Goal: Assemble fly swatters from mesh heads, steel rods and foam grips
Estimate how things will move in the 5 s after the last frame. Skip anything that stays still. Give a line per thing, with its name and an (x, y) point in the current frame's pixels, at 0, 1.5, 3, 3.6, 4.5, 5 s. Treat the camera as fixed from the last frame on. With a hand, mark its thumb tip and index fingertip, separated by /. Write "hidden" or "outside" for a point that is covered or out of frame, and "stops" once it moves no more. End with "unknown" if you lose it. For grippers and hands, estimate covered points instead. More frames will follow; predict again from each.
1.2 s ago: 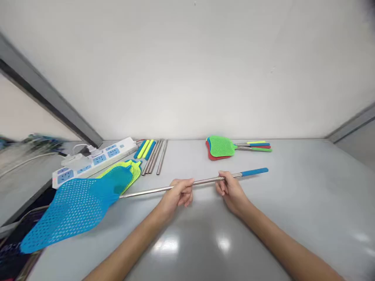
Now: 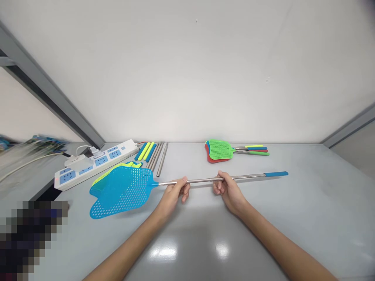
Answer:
blue fly swatter with telescopic steel rod: (192, 180) (199, 197) (208, 189) (213, 195) (207, 195) (206, 192)
left hand: (187, 178)/(186, 195) (195, 192)/(206, 209) (187, 181)/(193, 204) (191, 189)/(193, 212) (192, 187)/(198, 210) (193, 186)/(197, 204)
right hand: (220, 171)/(222, 189) (213, 184)/(221, 213) (219, 180)/(224, 206) (219, 185)/(221, 214) (214, 183)/(203, 208) (212, 181)/(210, 205)

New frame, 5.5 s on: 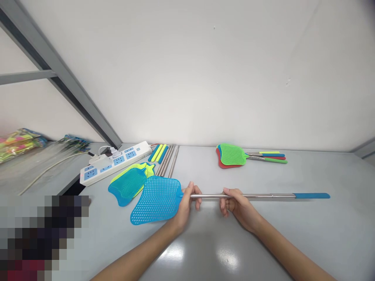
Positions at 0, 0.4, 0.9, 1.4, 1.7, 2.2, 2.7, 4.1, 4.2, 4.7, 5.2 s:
blue fly swatter with telescopic steel rod: (218, 196) (215, 197) (214, 195) (217, 194) (217, 193) (219, 193) (220, 194) (221, 203) (219, 202) (226, 189) (239, 181)
left hand: (192, 183)/(200, 203) (180, 183)/(196, 203) (181, 181)/(196, 198) (182, 179)/(195, 194) (185, 178)/(197, 194) (186, 180)/(198, 195) (195, 185)/(196, 206) (201, 194)/(203, 220) (201, 191)/(204, 214) (201, 185)/(203, 192) (174, 163)/(183, 164)
right hand: (224, 189)/(224, 209) (223, 190)/(222, 210) (223, 188)/(222, 207) (223, 188)/(222, 205) (224, 186)/(222, 203) (228, 184)/(224, 201) (226, 186)/(224, 209) (221, 194)/(217, 226) (221, 193)/(216, 222) (228, 183)/(231, 200) (240, 177)/(243, 192)

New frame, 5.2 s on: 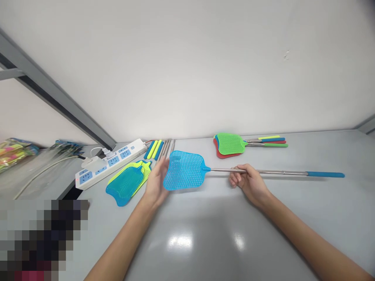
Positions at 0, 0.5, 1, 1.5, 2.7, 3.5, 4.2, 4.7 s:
blue fly swatter with telescopic steel rod: (237, 170) (234, 177) (239, 179) (245, 182) (235, 174) (236, 178) (234, 176) (233, 173)
left hand: (168, 158)/(178, 159) (184, 169)/(186, 166) (193, 174)/(194, 173) (199, 176)/(201, 176) (193, 172)/(196, 172) (193, 174)/(196, 176) (193, 172)/(195, 173) (192, 171)/(194, 171)
right hand: (238, 166)/(242, 181) (232, 170)/(235, 193) (229, 173)/(233, 195) (225, 176)/(227, 200) (237, 161)/(238, 184) (230, 169)/(232, 191) (230, 166)/(228, 184) (233, 164)/(232, 177)

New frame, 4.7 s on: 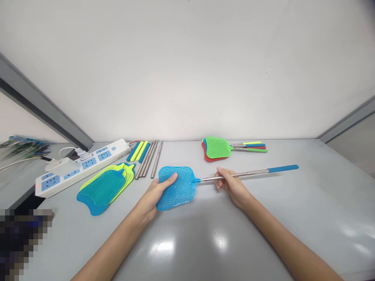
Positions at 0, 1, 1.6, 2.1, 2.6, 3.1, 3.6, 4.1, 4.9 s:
blue fly swatter with telescopic steel rod: (219, 178) (213, 172) (209, 178) (201, 177) (205, 178) (207, 178) (208, 176) stops
left hand: (178, 176)/(181, 176) (173, 172)/(176, 170) (172, 173)/(174, 172) (166, 170)/(165, 169) (173, 172)/(170, 171) (175, 173)/(175, 173) (173, 173)/(174, 172) stops
right hand: (219, 168)/(218, 182) (249, 157)/(247, 165) (242, 166)/(249, 176) (236, 165)/(242, 177) (236, 165)/(242, 178) (234, 165)/(240, 177) (237, 161)/(241, 170) (236, 162)/(236, 177) (234, 163)/(237, 178)

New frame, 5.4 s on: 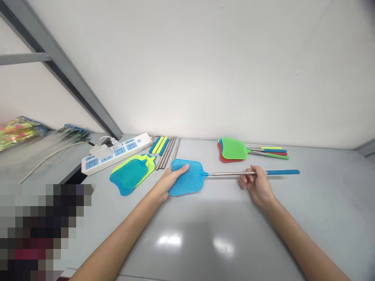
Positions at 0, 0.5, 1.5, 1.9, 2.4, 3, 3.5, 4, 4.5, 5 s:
right hand: (251, 165)/(255, 180) (251, 166)/(256, 181) (252, 165)/(256, 179) (252, 164)/(254, 179) (251, 165)/(255, 180) (249, 165)/(252, 181) (245, 167)/(249, 183) (242, 169)/(245, 185) stops

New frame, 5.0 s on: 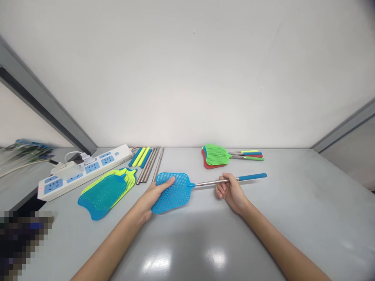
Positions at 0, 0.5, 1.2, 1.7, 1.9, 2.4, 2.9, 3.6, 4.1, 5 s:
right hand: (224, 173)/(227, 188) (225, 172)/(230, 186) (228, 170)/(233, 186) (228, 171)/(233, 186) (229, 171)/(233, 185) (227, 171)/(230, 187) (227, 172)/(229, 188) (224, 173)/(225, 192) (219, 177)/(219, 196) (218, 178)/(215, 199)

